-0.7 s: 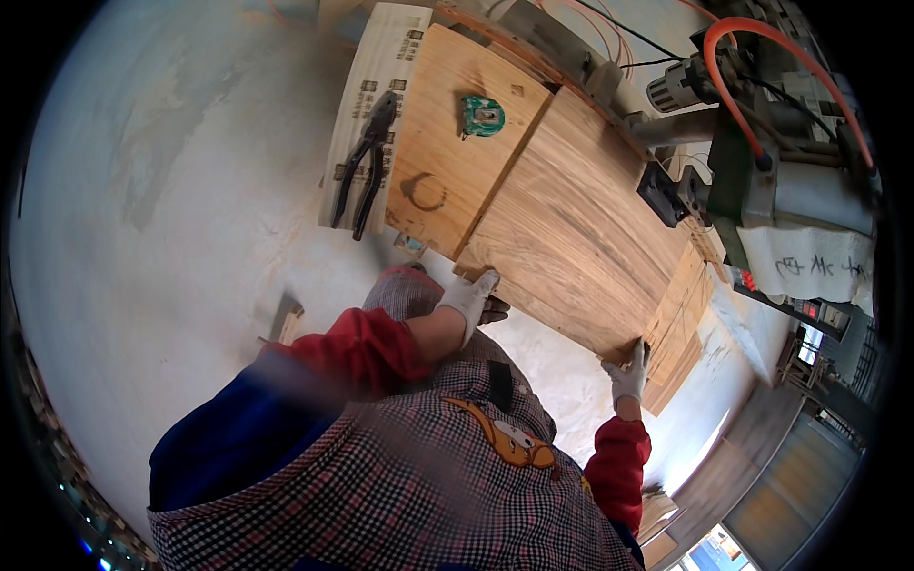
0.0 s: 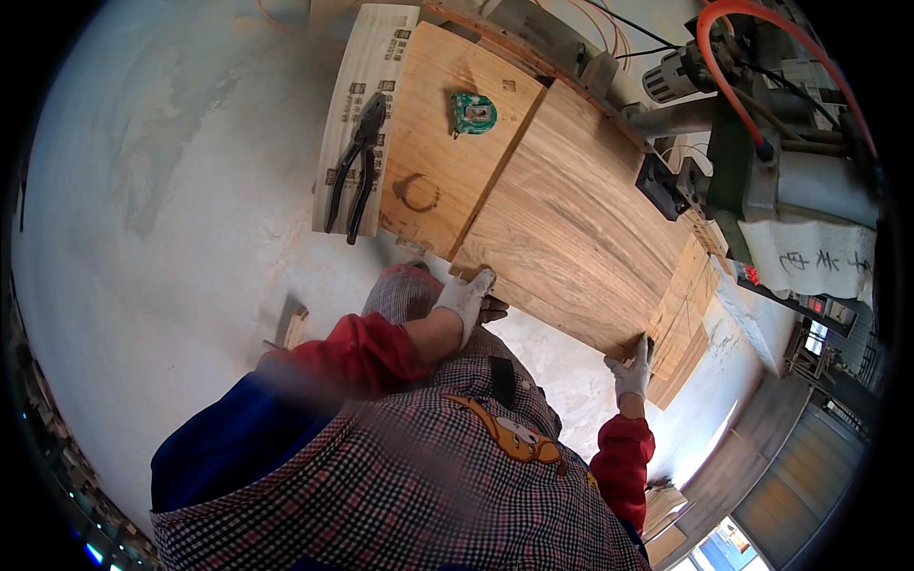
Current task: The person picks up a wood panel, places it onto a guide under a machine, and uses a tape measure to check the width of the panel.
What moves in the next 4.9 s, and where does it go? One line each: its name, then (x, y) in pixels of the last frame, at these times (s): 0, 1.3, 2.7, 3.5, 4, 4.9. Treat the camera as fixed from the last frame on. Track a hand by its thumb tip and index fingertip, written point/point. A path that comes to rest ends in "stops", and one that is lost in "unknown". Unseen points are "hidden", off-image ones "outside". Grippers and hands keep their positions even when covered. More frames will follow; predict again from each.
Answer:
left hand: (491, 269)/(496, 280) (488, 261)/(489, 267) (488, 262)/(489, 269) (496, 266)/(498, 271) (486, 263)/(489, 272) (462, 249)/(463, 269)

